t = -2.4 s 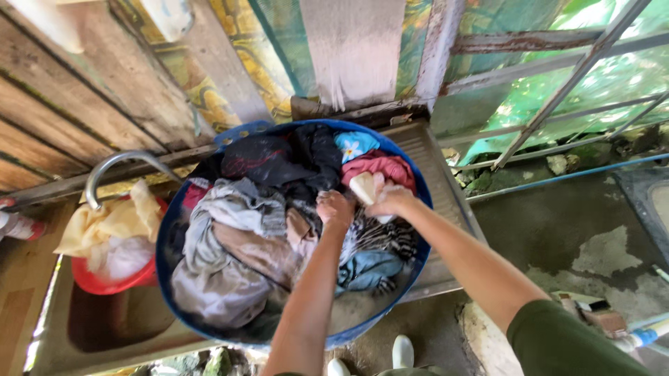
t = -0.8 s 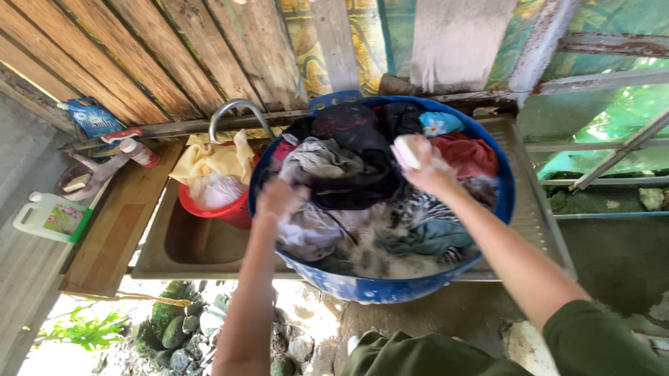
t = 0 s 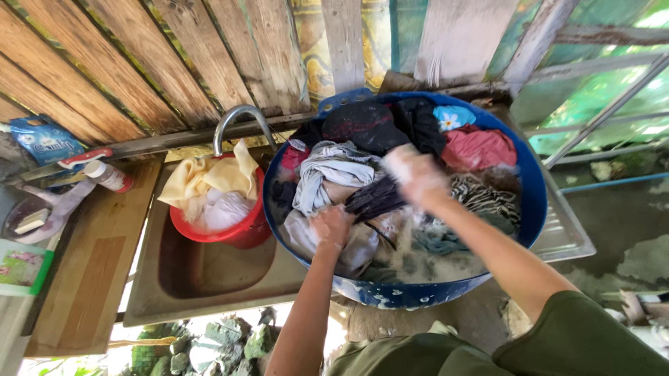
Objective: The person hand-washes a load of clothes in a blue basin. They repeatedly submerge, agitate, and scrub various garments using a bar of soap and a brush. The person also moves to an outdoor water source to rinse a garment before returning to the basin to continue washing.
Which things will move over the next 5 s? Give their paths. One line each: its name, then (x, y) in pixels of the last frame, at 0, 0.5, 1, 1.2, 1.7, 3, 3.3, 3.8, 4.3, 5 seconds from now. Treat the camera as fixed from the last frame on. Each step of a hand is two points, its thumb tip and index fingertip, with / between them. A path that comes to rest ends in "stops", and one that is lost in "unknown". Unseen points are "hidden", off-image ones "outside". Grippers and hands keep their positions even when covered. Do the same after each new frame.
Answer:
white scrub brush with pink bristles: (403, 167) (433, 163) (468, 176) (468, 176) (468, 176) (460, 174) (462, 169) (428, 163) (415, 167) (354, 213)
dark navy garment: (374, 197) (389, 191) (403, 198) (412, 209) (393, 254) (425, 195) (394, 190) (376, 199) (367, 197) (393, 192)
left hand: (352, 217)/(341, 215) (351, 217)/(341, 215) (390, 196)/(388, 193) (402, 205)/(391, 208) (410, 264)/(396, 257) (400, 162)/(411, 159) (357, 161)/(355, 161) (332, 203)/(329, 203) (328, 203)/(333, 206) (332, 204)/(342, 203)
right hand: (412, 178)/(411, 147) (430, 184)/(430, 156) (427, 193)/(419, 160) (423, 185)/(412, 184) (424, 279)/(408, 272) (448, 187)/(453, 164) (451, 181)/(446, 158) (422, 181)/(421, 147) (400, 192)/(401, 161) (371, 230)/(362, 204)

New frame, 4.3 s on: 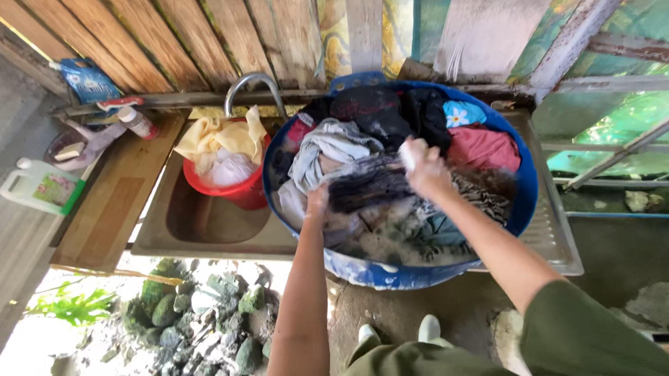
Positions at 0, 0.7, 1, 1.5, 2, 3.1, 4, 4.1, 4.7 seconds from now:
white scrub brush with pink bristles: (412, 157) (345, 193) (407, 164) (480, 151) (487, 164) (487, 164) (487, 164) (487, 164) (483, 159)
dark navy garment: (368, 183) (393, 181) (373, 188) (390, 185) (421, 172) (386, 242) (397, 250) (397, 250) (410, 176)
left hand: (329, 183)/(335, 188) (333, 184)/(343, 185) (336, 184)/(342, 193) (335, 185)/(343, 186) (389, 159)/(399, 153) (371, 256)/(367, 241) (366, 241)/(362, 238) (366, 239)/(360, 236) (411, 113)/(399, 106)
right hand: (395, 180)/(401, 150) (362, 213)/(356, 187) (397, 176)/(398, 167) (461, 166)/(461, 145) (433, 168)/(420, 159) (414, 249)/(400, 230) (389, 242)/(384, 240) (388, 238)/(384, 238) (464, 169)/(475, 133)

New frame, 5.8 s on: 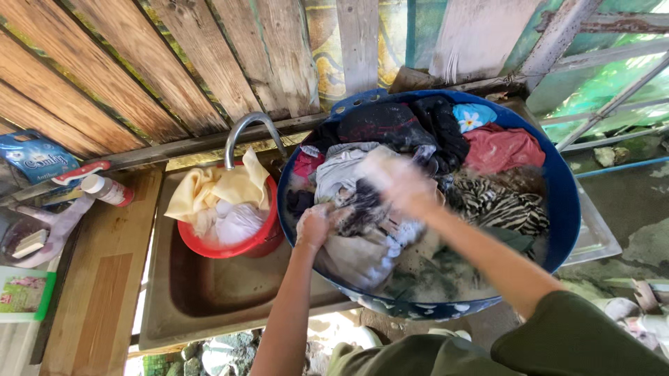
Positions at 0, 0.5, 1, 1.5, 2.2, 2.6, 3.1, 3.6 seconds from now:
white scrub brush with pink bristles: (383, 171) (424, 152) (403, 151) (372, 156) (405, 161) (336, 184) (360, 178) (417, 176)
dark navy garment: (366, 204) (375, 192) (356, 191) (339, 198) (353, 194) (340, 203) (350, 202) (363, 195)
left hand: (344, 210)/(334, 207) (339, 214)/(330, 211) (319, 195)/(320, 196) (305, 188)/(312, 190) (311, 195)/(317, 196) (312, 196)/(319, 199) (319, 200)/(322, 202) (318, 204)/(321, 208)
right hand: (381, 193)/(370, 161) (418, 167)/(418, 131) (382, 180)/(382, 150) (356, 174)/(354, 154) (386, 181)/(375, 149) (351, 200)/(333, 178) (371, 190)/(358, 163) (409, 205)/(414, 176)

